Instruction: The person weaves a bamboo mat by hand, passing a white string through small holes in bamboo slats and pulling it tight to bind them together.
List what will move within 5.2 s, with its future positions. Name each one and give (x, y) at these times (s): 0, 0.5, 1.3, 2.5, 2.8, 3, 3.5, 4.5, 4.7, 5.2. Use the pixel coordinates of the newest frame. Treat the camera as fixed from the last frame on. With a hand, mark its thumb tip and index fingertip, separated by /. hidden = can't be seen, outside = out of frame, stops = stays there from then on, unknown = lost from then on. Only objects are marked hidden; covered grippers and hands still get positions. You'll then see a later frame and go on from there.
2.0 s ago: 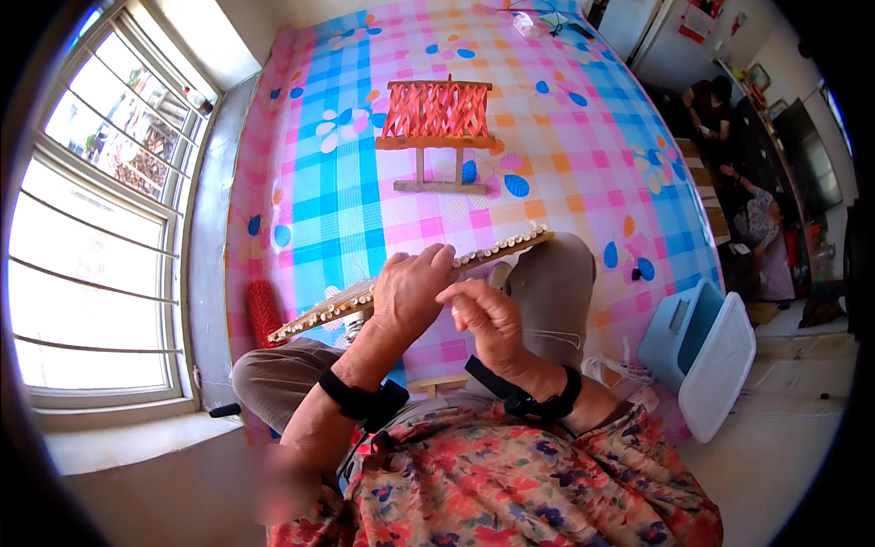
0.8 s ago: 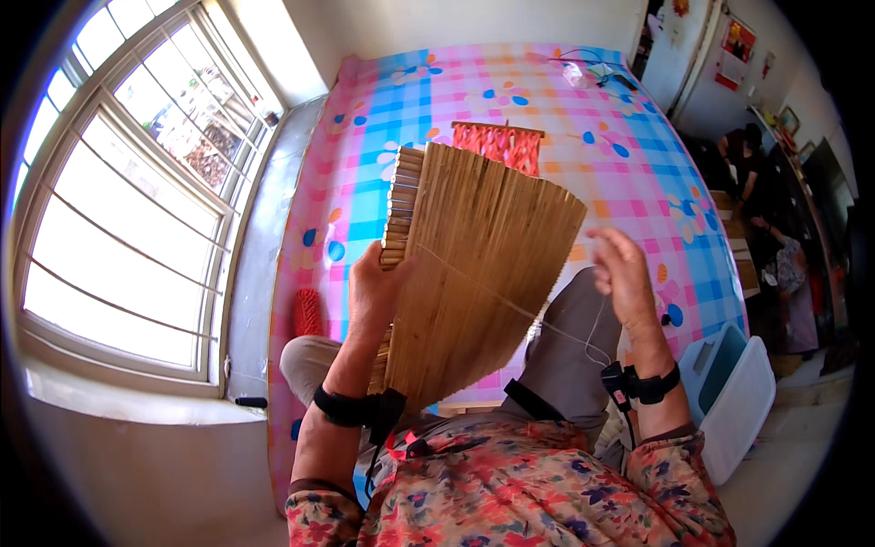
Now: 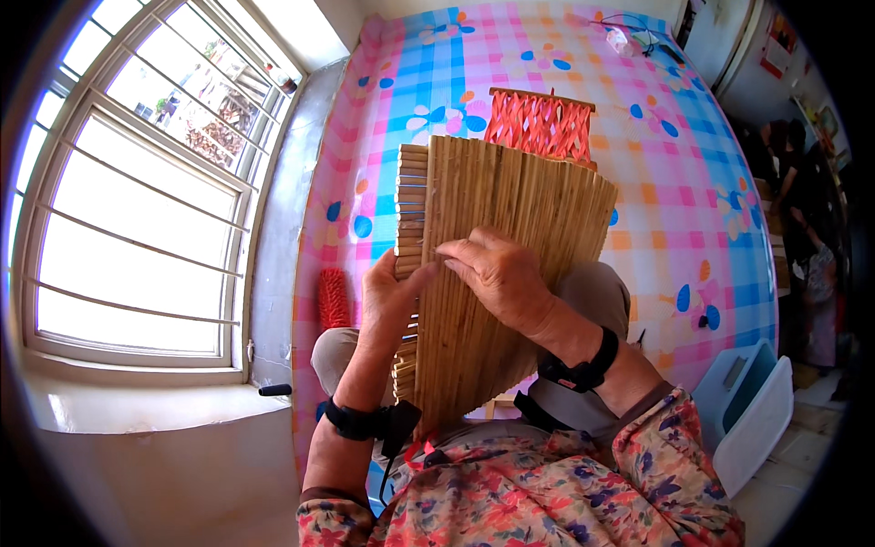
bamboo slat mat: (495, 253) (501, 266) (502, 266) (505, 266) (506, 266) (518, 266) (584, 269) (540, 324) (544, 319) (550, 314)
white string with needle: hidden hidden hidden hidden (558, 329) (563, 326) (577, 315) (629, 363) (632, 362) (637, 365)
left hand: (433, 265)/(426, 249) (454, 268)/(448, 257) (452, 269)/(447, 256) (455, 271)/(448, 259) (455, 273)/(444, 263) (463, 281)/(450, 272) (555, 307)/(543, 293) (550, 377)/(562, 347) stops
right hand: (453, 262)/(451, 252) (477, 256)/(472, 248) (474, 263)/(467, 252) unknown

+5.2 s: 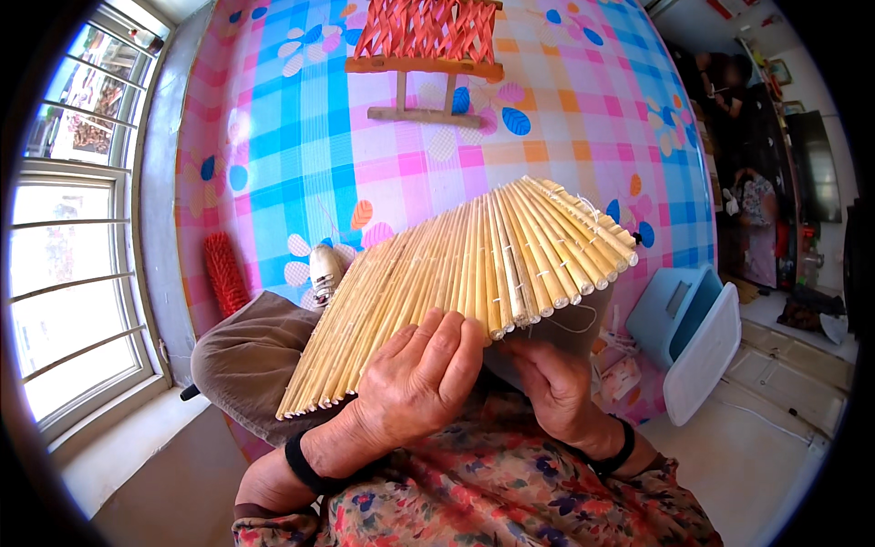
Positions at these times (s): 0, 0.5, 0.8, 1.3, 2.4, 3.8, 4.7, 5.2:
bamboo slat mat: (446, 273) (442, 268) (440, 264) (442, 281) (414, 272) (426, 277) (421, 290) (429, 288)
white string with needle: (571, 323) (572, 322) (574, 312) (589, 306) hidden (614, 340) stops
left hand: (465, 354)/(470, 319) (466, 343)/(469, 307) (461, 335)/(469, 296) (479, 357)/(492, 306) (445, 328)/(445, 277) (505, 267)/(507, 260) (499, 272)/(503, 264) (499, 273)/(505, 259)
right hand: (516, 364)/(506, 342) (510, 347)/(501, 326) (504, 331)/(495, 311) (536, 316)/(527, 320) (521, 290)/(510, 287) (537, 264)/(526, 275) (533, 261)/(524, 275) (526, 250)/(515, 259)

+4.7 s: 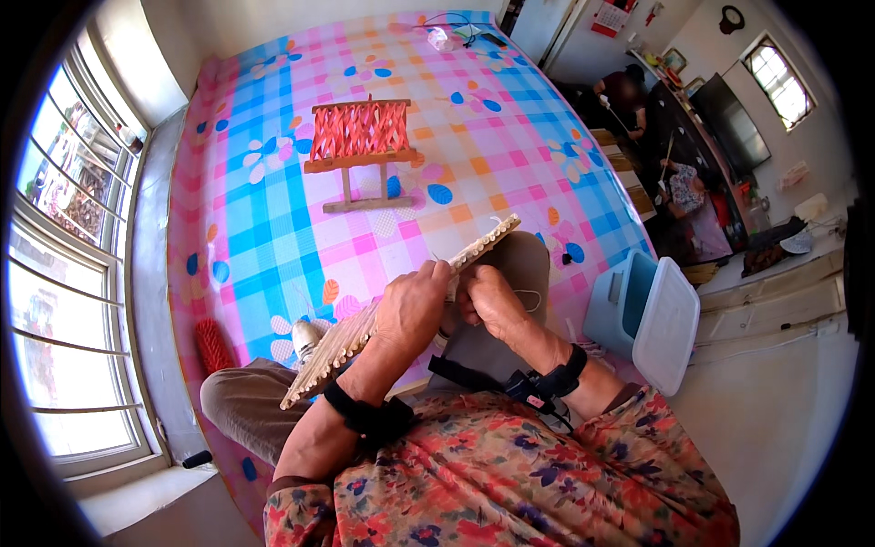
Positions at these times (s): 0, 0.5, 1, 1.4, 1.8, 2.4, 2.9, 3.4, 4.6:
bamboo slat mat: (383, 310) (389, 309) (378, 300) (367, 236) (343, 254) (320, 262) (300, 260) (296, 259) (292, 268)
white string with needle: (529, 297) (531, 299) (505, 298) (527, 251) (502, 266) (458, 293) hidden hidden hidden
left hand: (436, 286)/(438, 278) (437, 287)/(438, 275) (421, 286)/(425, 272) (398, 342)/(411, 319) (345, 355)/(344, 336) (346, 357)/(346, 335) (357, 355)/(358, 337) (353, 354)/(352, 340) (353, 361)/(352, 343)
right hand: (461, 274)/(457, 285) (455, 271)/(448, 278) (534, 216)/(506, 232) (521, 241)/(492, 230) (467, 285)/(450, 259) (458, 283)/(467, 284) (363, 326)/(366, 318) (353, 324)/(359, 320) (357, 323)/(361, 321)

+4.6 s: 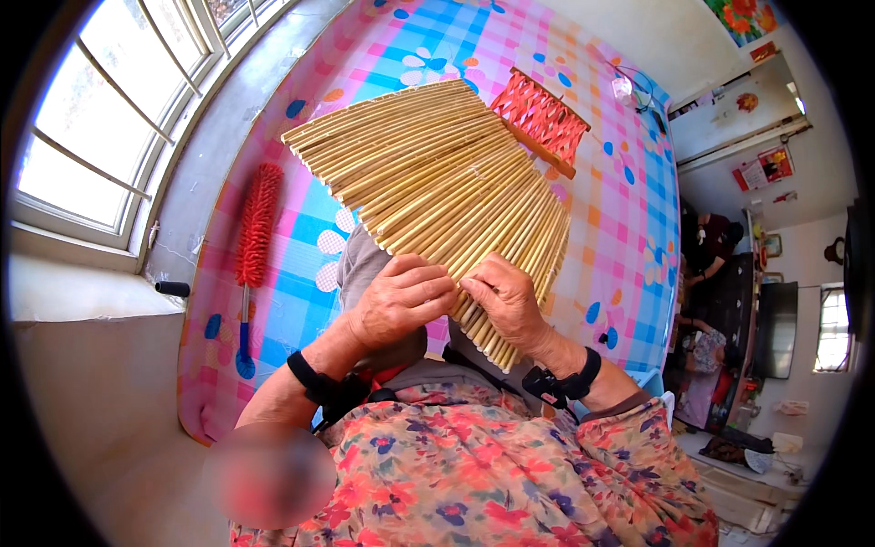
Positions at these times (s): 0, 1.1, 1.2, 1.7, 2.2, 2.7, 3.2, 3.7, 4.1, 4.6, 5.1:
white string with needle: hidden (475, 281) (474, 278) (539, 202) (504, 209) (509, 240) (538, 246) (472, 291) stops
left hand: (438, 312)/(452, 297) (425, 283)/(442, 274) (424, 282)/(441, 274) (430, 292)/(446, 284) (444, 307)/(466, 287) (439, 317)/(462, 297) (416, 286)/(434, 272) (422, 286)/(439, 269) stops
right hand: (468, 282)/(471, 283) (478, 281)/(476, 264) (477, 286)/(477, 270) (571, 177)/(576, 175) (560, 170)/(551, 181) (522, 187)/(519, 198) (588, 205)/(585, 199) (488, 302)/(479, 293) (487, 301)/(483, 294) stops

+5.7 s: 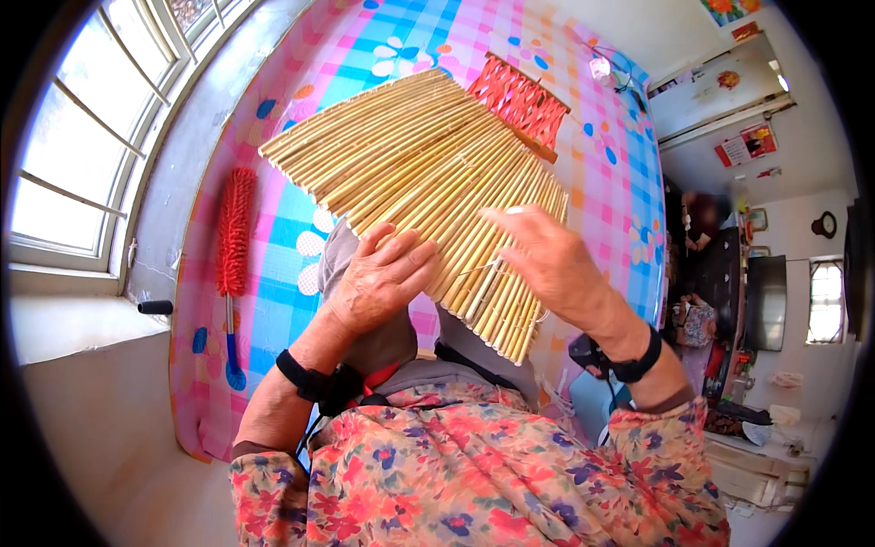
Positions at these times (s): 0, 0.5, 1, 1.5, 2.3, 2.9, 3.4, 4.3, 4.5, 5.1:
bamboo slat mat: (435, 189) (459, 204) (488, 137) (450, 229) (449, 242) (435, 236) stops
white string with needle: (488, 267) (527, 221) hidden hidden hidden hidden (494, 267) hidden hidden hidden
left hand: (418, 279)/(434, 261) (449, 251)/(463, 236) (498, 132)/(509, 99) (468, 204)/(495, 180) (465, 264)/(505, 248) (458, 240)/(480, 212) (434, 238)/(468, 210) (438, 245)/(465, 210) stops
right hand: (513, 260)/(494, 241) (589, 316)/(581, 278) (609, 245)/(617, 219) (523, 312)/(528, 288) (539, 327)/(535, 308) (496, 292)/(488, 282) (494, 296)/(486, 284) (486, 288)/(468, 278) (487, 289)/(468, 280) (481, 286)/(474, 283)

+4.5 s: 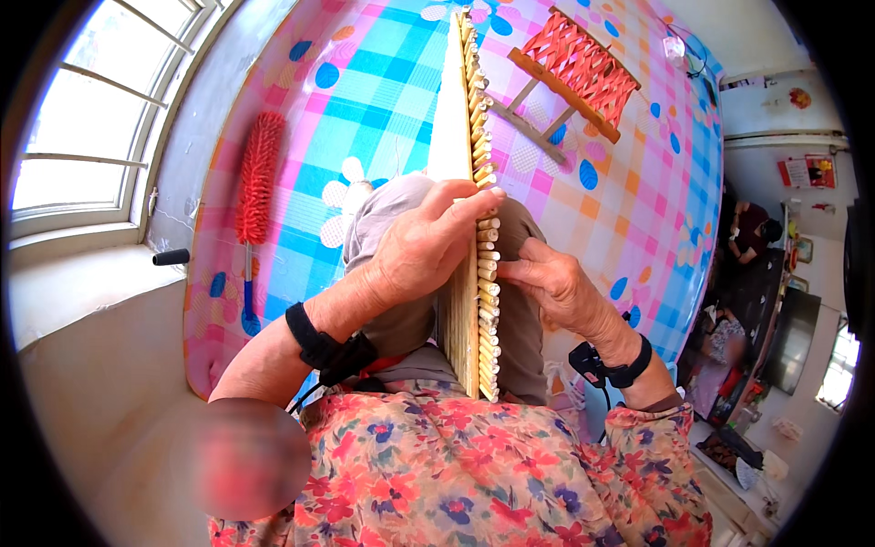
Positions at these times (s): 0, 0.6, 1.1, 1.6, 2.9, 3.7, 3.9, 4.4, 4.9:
left hand: (461, 225)/(498, 194) (465, 226)/(501, 192) (471, 232)/(516, 213) (485, 247)/(527, 224) (487, 249)/(527, 233) (481, 241)/(524, 232) (485, 237)/(528, 232) (489, 238)/(532, 226) (483, 248)/(524, 237)
right hand: (513, 281)/(494, 269) (506, 277)/(499, 273) (546, 277)/(533, 264) (558, 280)/(545, 268) (558, 290)/(547, 279) (551, 290)/(539, 279) (545, 288)/(528, 272) (554, 280)/(535, 253) (534, 259)/(528, 247)

